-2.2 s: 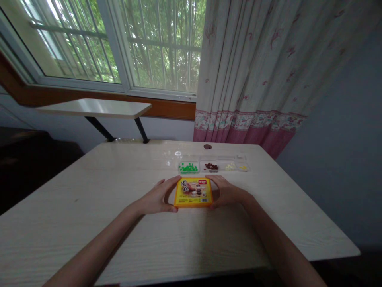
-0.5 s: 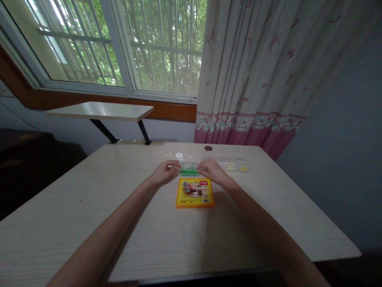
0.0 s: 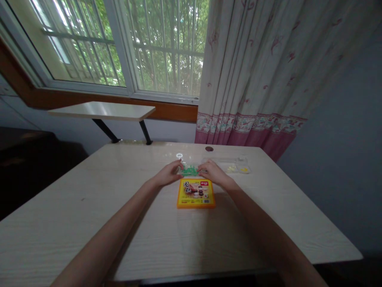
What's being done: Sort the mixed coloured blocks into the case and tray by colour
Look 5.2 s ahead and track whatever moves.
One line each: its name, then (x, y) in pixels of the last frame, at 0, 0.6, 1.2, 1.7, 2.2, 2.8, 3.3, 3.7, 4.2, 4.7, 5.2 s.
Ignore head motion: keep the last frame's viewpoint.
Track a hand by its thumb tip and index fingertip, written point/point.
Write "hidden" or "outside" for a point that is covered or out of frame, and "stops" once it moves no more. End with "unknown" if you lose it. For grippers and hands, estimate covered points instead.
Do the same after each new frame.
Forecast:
yellow game case: (196, 193) (195, 193) (183, 185) (176, 176) stops
clear box of green blocks: (190, 170) (190, 170) (181, 162) (189, 179) (204, 198) (204, 197) (204, 198) (200, 203) (177, 171) (177, 171) (175, 169)
left hand: (183, 176)/(184, 171) (182, 176)/(184, 170) (174, 167)/(173, 160) (179, 185)/(179, 177) (194, 208)/(197, 199) (194, 206)/(198, 199) (196, 210)/(198, 199) (196, 214)/(197, 197) (173, 177)/(175, 168) (178, 186)/(184, 172) (176, 180)/(182, 168)
right hand: (200, 174)/(198, 172) (212, 210)/(206, 196) (196, 200)/(193, 187) (201, 193)/(203, 169) (218, 209)/(214, 197) (216, 207)/(213, 201) (216, 208)/(213, 203) (215, 216)/(211, 205) (225, 194)/(221, 192) (223, 193)/(219, 192) (222, 160)/(219, 154)

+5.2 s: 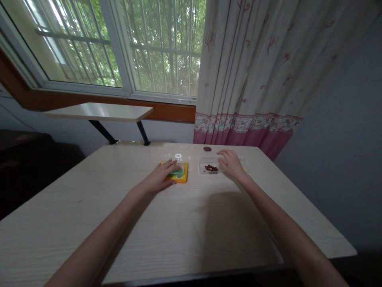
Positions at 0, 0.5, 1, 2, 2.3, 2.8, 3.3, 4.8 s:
clear box of brown blocks: (208, 168) (208, 171) (206, 190) (206, 190) (206, 191) (193, 176) (174, 165) (174, 166)
clear box of pale yellow blocks: (227, 167) (227, 167) (227, 167) (227, 167) (227, 167) (227, 167) (227, 167) (218, 175)
left hand: (174, 180)/(180, 168) (178, 174)/(184, 167) (196, 196)/(198, 188) (195, 197)/(197, 193) (198, 202)/(199, 185) (181, 183)/(184, 174) (165, 170)/(167, 164) (189, 187)/(192, 185)
right hand: (219, 159)/(217, 154) (216, 162)/(215, 160) (218, 192)/(214, 188) (217, 197)/(216, 194) (216, 202)/(217, 184) (219, 196)/(217, 182) (220, 194)/(217, 183) (228, 164)/(226, 163)

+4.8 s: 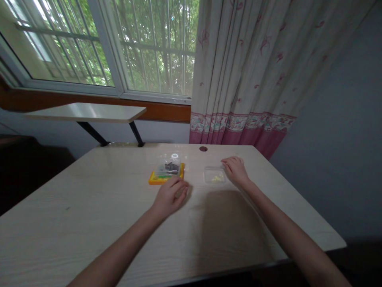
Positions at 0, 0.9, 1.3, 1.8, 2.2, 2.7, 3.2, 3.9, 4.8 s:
clear box of pale yellow blocks: (214, 175) (203, 195) (203, 195) (203, 195) (202, 197) (163, 160) (167, 162) stops
small clear box of yellow blocks: (237, 168) (237, 168) (237, 168) (237, 168) (237, 168) (237, 168) (237, 168) (234, 167) (207, 184)
left hand: (185, 189)/(188, 187) (193, 200)/(195, 199) (195, 202)/(194, 202) (195, 207)/(196, 188) (194, 208)/(197, 192) (155, 164)/(156, 156) (160, 167)/(161, 159) (152, 162)/(149, 153) (194, 195)/(196, 183)
right hand: (224, 164)/(222, 163) (215, 199)/(210, 197) (214, 201)/(209, 199) (212, 208)/(209, 183) (211, 208)/(208, 185) (215, 191)/(213, 179) (218, 187)/(216, 177) (242, 167)/(243, 161) (216, 176)/(214, 174)

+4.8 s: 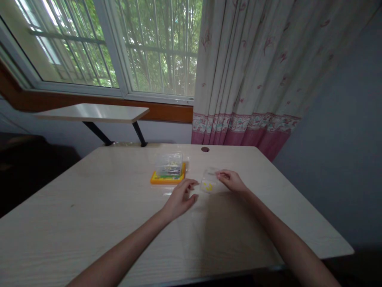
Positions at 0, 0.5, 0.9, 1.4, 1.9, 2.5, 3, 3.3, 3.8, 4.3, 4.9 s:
yellow game case: (168, 174) (168, 174) (168, 174) (168, 174) (168, 174) (168, 174) (168, 175) (172, 175) (197, 172) (226, 171) (255, 172)
clear box of green blocks: (169, 172) (169, 172) (169, 172) (169, 172) (169, 172) (169, 172) (169, 173) (173, 173) (198, 170) (227, 167) (258, 169)
clear box of brown blocks: (170, 168) (170, 168) (170, 168) (170, 168) (170, 168) (170, 168) (169, 168) (173, 168) (199, 166) (229, 163) (261, 165)
clear box of pale yellow blocks: (169, 161) (169, 161) (169, 161) (169, 161) (169, 161) (169, 161) (170, 162) (173, 161) (199, 160) (230, 158) (264, 160)
small clear box of yellow blocks: (208, 184) (202, 192) (201, 192) (201, 192) (177, 154) (168, 154) (171, 156) (175, 155) (200, 155) (232, 154) (269, 157)
left hand: (195, 195)/(198, 184) (195, 200)/(196, 181) (195, 198)/(196, 195) (195, 202)/(196, 197) (169, 162)/(170, 155) (157, 162)/(156, 151) (158, 183)/(157, 172) (162, 183)/(161, 172) (185, 182)/(187, 172) (214, 181)/(217, 174) (247, 184)/(247, 175)
right hand: (218, 177)/(216, 175) (211, 188)/(207, 181) (210, 198)/(207, 193) (211, 204)/(207, 194) (184, 164)/(184, 155) (179, 162)/(180, 151) (184, 184)/(188, 175) (188, 182)/(189, 177) (213, 178)/(211, 175) (242, 177)/(238, 174) (271, 178)/(269, 175)

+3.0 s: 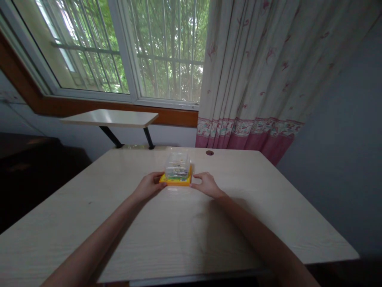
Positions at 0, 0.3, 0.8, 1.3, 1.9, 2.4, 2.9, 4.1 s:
yellow game case: (176, 176) (180, 176) (203, 174) (231, 173) (259, 176) (267, 175) stops
clear box of green blocks: (177, 175) (180, 174) (204, 172) (232, 170) (261, 172) (269, 172) stops
clear box of brown blocks: (177, 170) (181, 169) (205, 168) (234, 166) (264, 169) (272, 168) stops
clear box of pale yellow blocks: (177, 163) (181, 163) (205, 162) (235, 161) (268, 164) (275, 163) stops
small clear box of yellow blocks: (180, 158) (183, 157) (207, 157) (236, 157) (272, 161) (280, 160) stops
left hand: (167, 183)/(165, 173) (171, 183)/(169, 173) (192, 183)/(193, 174) (219, 183)/(222, 176) (251, 187)/(251, 178) (262, 189)/(260, 176) (208, 185)/(205, 177) unknown
right hand: (191, 185)/(194, 177) (195, 183)/(195, 178) (218, 180)/(216, 177) (246, 180)/(242, 176) (275, 181)/(272, 178) (281, 181)/(280, 177) (248, 187)/(247, 180) unknown

